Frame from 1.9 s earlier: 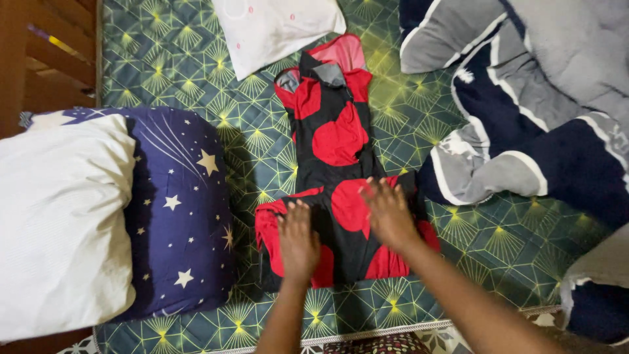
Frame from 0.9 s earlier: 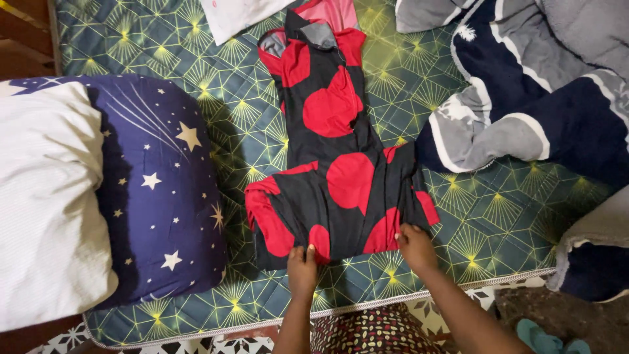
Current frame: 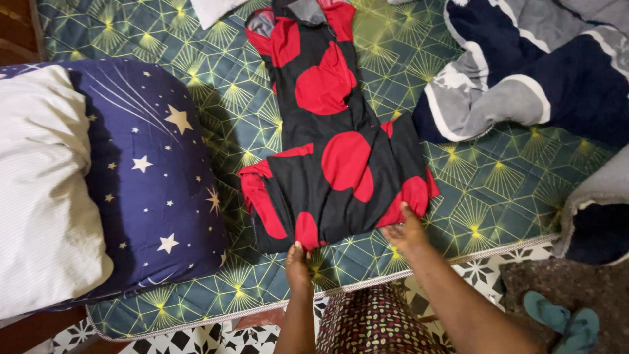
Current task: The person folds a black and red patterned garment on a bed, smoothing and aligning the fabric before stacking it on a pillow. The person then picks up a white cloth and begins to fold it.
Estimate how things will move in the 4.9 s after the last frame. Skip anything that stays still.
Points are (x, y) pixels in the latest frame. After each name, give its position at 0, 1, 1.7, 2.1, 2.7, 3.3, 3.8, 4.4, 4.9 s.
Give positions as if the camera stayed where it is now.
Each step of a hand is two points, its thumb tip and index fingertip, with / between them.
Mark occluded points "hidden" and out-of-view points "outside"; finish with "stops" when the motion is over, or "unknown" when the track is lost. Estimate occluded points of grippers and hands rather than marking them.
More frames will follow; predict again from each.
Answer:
black and red patterned dress: (331, 140) (335, 156) (334, 153) (337, 155) (337, 147) (327, 138) (328, 140) (327, 136) (333, 138)
left hand: (296, 241)/(304, 242) (288, 247)/(290, 241) (271, 248)/(264, 246) (273, 239)/(276, 237) (265, 179)/(256, 185) (279, 177)/(256, 186) (254, 173)/(251, 177) (315, 169)/(305, 148) (293, 185)/(278, 166)
right hand: (398, 203)/(395, 210) (383, 224)/(374, 224) (380, 220)/(369, 217) (418, 218)/(409, 222) (401, 149)/(413, 147) (347, 170)/(353, 143) (366, 155)/(378, 130) (343, 163)/(346, 135) (392, 173)/(398, 148)

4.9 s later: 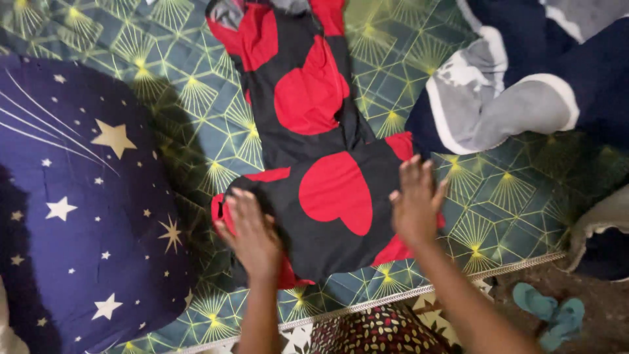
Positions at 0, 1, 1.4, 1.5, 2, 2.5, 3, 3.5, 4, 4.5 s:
black and red patterned dress: (319, 155) (332, 186) (338, 203) (342, 220) (350, 261) (339, 235) (330, 180) (323, 175) (330, 174) (330, 184)
left hand: (272, 216)/(253, 193) (297, 290)/(303, 261) (302, 307)/(309, 282) (308, 326)/(316, 300) outside/(330, 330) (273, 280)/(278, 257) (320, 230)/(301, 203) (264, 223)/(241, 217) (273, 247)/(263, 254) (241, 250)/(237, 250)
right hand: (390, 195)/(398, 166) (404, 268)/(378, 242) (413, 291)/(385, 267) (418, 308)/(388, 286) (428, 352)/(396, 328) (425, 256)/(409, 236) (335, 230)/(342, 195) (394, 210)/(404, 203) (387, 228)/(400, 220) (427, 221)/(432, 220)

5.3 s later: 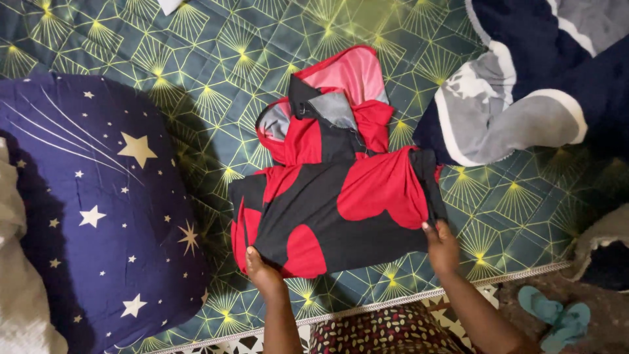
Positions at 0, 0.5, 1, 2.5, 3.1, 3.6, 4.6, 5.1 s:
black and red patterned dress: (334, 182) (327, 191) (325, 184) (323, 178) (328, 181) (344, 254) (319, 184) (321, 183)
left hand: (253, 247)/(262, 238) (269, 231)/(264, 231) (248, 169)/(249, 173) (262, 179)/(237, 160) (295, 249)/(307, 223) (299, 318)/(316, 289) (270, 211)/(249, 200) (267, 219)/(250, 220)
right hand: (425, 225)/(431, 224) (412, 232)/(421, 229) (415, 156)/(413, 158) (361, 183)/(375, 154) (383, 242)/(352, 215) (410, 308)/(380, 287) (391, 200)/(415, 180) (393, 196)/(417, 188)

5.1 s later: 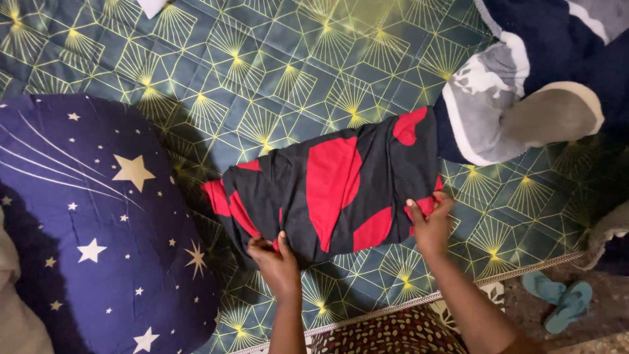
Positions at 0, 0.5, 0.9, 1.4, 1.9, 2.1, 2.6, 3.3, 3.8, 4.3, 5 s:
black and red patterned dress: (332, 190) (331, 196) (332, 198) (335, 206) (326, 197) (329, 196) (338, 187) (335, 190) (334, 193) (359, 203) (373, 211)
left hand: (279, 231)/(260, 232) (256, 240)/(244, 243) (302, 222)/(291, 226) (258, 232)/(264, 231) (245, 208)/(248, 208) (247, 203)/(245, 203) (251, 157)/(251, 163) (280, 243)/(273, 244) (259, 249)/(262, 254) (385, 167)/(410, 148) (407, 171)/(405, 164)
right hand: (409, 199)/(433, 189) (424, 194)/(440, 182) (392, 200)/(391, 195) (418, 192)/(422, 190) (409, 172)/(407, 182) (409, 169)/(407, 167) (411, 122)/(414, 128) (407, 209)/(412, 203) (429, 208)/(436, 198) (416, 225)/(432, 217) (412, 240)/(421, 230)

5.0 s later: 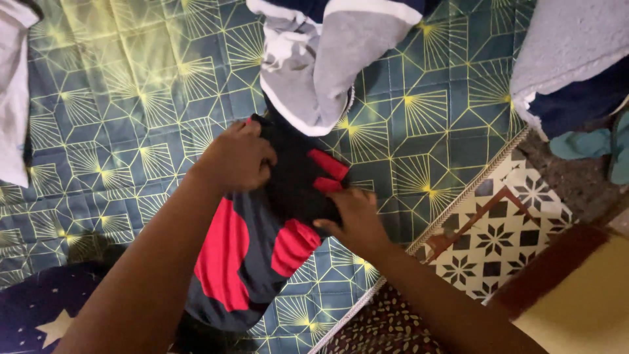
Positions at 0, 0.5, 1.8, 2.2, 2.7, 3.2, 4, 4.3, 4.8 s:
black and red patterned dress: (260, 226) (285, 201) (230, 232) (244, 228) (265, 220) (264, 206) (126, 325) outside outside
left hand: (264, 173)/(263, 165) (272, 143)/(264, 121) (199, 262)/(181, 264) (211, 277)/(224, 263) (233, 294)/(236, 281) (262, 284)/(265, 286) outside outside outside
right hand: (325, 221)/(333, 204) (361, 199)/(357, 195) (210, 285)/(174, 263) (235, 212)/(217, 181) (326, 174)/(336, 141) (304, 215)/(295, 218) (172, 309)/(162, 292) outside outside

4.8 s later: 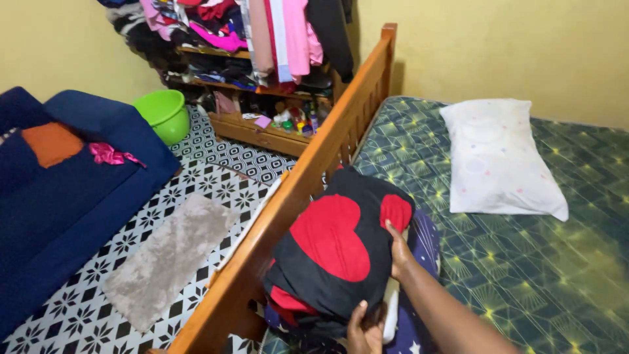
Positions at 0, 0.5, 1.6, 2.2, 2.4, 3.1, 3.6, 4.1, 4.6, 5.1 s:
black and red patterned dress: (339, 251) (337, 241) (355, 238) (351, 233) (360, 235) (356, 233) (357, 235) (363, 235) stops
left hand: (362, 304)/(364, 295) (372, 299)/(379, 295) (311, 291)/(320, 257) (317, 283)/(326, 245) (316, 272)/(321, 242) (304, 264)/(304, 256) (306, 293)/(309, 280) (318, 272)/(324, 261) (325, 271)/(339, 260) (319, 278)/(329, 257)
right hand: (388, 218)/(362, 227) (366, 270)/(392, 252) (353, 303)/(348, 272) (334, 291)/(330, 255) (345, 293)/(340, 253) (341, 281)/(350, 275) (351, 290)/(353, 282) (339, 308)/(341, 300) (354, 308)/(349, 278) (351, 308)/(356, 275)

